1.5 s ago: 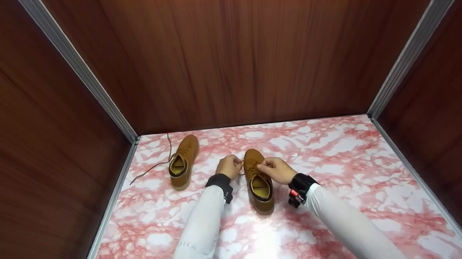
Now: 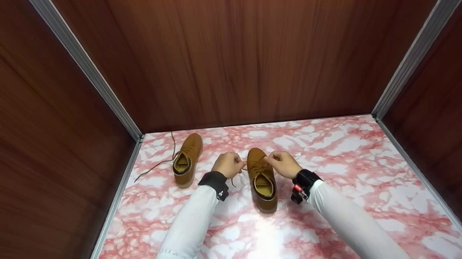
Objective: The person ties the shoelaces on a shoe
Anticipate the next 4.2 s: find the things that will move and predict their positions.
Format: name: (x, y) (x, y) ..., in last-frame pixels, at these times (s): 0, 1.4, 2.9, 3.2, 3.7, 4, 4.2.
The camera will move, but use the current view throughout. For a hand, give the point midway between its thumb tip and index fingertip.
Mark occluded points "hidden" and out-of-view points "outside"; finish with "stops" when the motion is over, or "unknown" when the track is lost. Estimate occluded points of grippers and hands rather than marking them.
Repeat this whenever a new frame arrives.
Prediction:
left hand: (247, 163) (259, 173) (263, 168) (261, 169) (257, 165) (254, 161) (252, 161)
right hand: (270, 159) (272, 158) (272, 157) (274, 156) (268, 170) stops

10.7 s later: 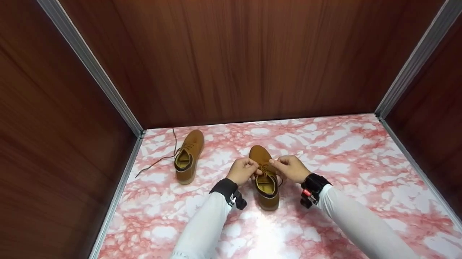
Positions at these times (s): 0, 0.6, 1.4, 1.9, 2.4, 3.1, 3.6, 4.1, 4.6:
left hand: (262, 164) (260, 164) (248, 166) (253, 160) (257, 166) (252, 167) (250, 169) (248, 170) (247, 172)
right hand: (276, 164) (272, 170) (287, 165) (285, 164) (286, 165) (290, 163) (294, 164) (295, 164) (298, 165)

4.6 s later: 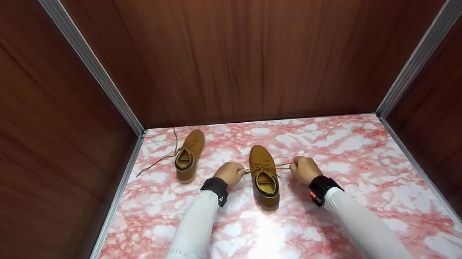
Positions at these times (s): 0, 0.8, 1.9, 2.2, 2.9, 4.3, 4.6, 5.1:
tan lace-up shoe: (264, 177) (264, 177) (264, 177) (264, 177) (264, 177) (276, 157) (278, 152) (277, 150)
left hand: (248, 172) (252, 175) (250, 175) (251, 176) (252, 175) (275, 157) (275, 154) (277, 161)
right hand: (299, 164) (296, 168) (295, 172) (295, 172) (289, 174) (290, 159) (291, 153) (293, 153)

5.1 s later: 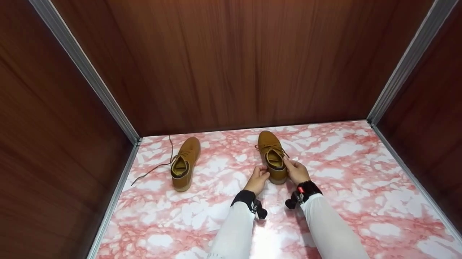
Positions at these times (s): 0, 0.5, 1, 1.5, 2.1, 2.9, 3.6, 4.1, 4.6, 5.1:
tan lace-up shoe: (185, 164) (185, 164) (185, 164) (185, 164) (185, 164) (185, 164) (185, 164) (185, 165) (193, 164) (214, 169)
left hand: (272, 168) (272, 167) (271, 167) (271, 167) (255, 168) (206, 151) (178, 166) (177, 169) (185, 171) (205, 176)
right hand: (288, 159) (286, 158) (286, 159) (288, 160) (289, 155) (282, 147) (262, 157) (256, 165) (249, 170) (244, 171)

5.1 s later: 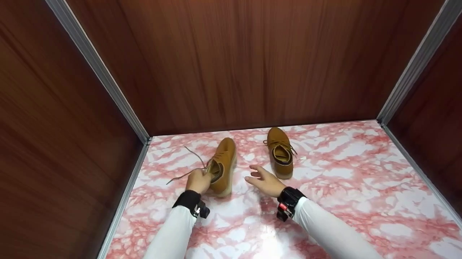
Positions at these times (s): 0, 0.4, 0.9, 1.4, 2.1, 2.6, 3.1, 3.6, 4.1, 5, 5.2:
tan lace-up shoe: (222, 167) (238, 174) (248, 178) (256, 185) (261, 190) stops
left hand: (214, 175) (227, 180) (242, 186) (251, 188) (257, 194) (259, 195) (258, 193) (260, 192) (258, 189) (252, 180) (252, 177)
right hand: (252, 169) (251, 166) (257, 170) (267, 177) (273, 185) (274, 186) (264, 183) (264, 180) (264, 176) (282, 150) (287, 146)

